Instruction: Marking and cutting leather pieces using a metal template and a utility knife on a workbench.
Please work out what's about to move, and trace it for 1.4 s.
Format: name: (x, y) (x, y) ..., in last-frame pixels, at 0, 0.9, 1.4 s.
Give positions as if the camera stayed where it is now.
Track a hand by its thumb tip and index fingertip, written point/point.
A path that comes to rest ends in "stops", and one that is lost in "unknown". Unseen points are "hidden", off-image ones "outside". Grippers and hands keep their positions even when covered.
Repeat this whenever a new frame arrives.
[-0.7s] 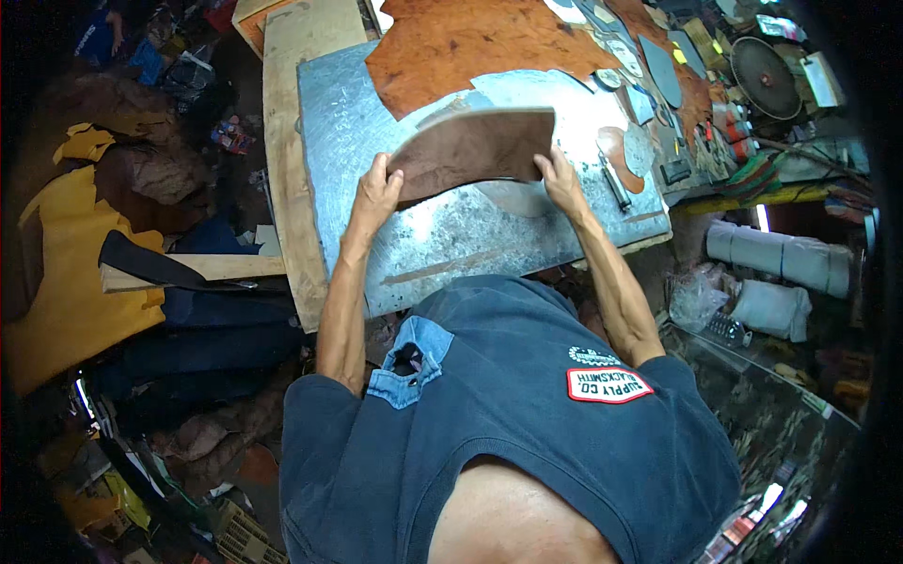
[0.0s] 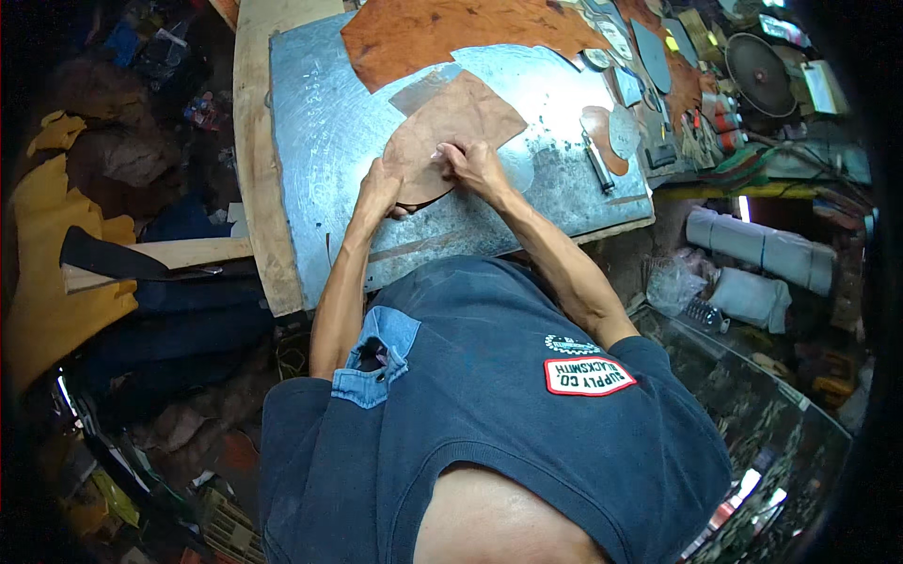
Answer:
curved brown leather piece: (449, 131) (433, 141) (394, 187)
small white marking stick: (437, 154) (458, 110) hidden
left hand: (401, 173)/(404, 169) (408, 161)/(404, 158) (374, 258)/(364, 244)
right hand: (445, 146)/(440, 149) (464, 115)/(462, 112) (495, 76)/(490, 75)

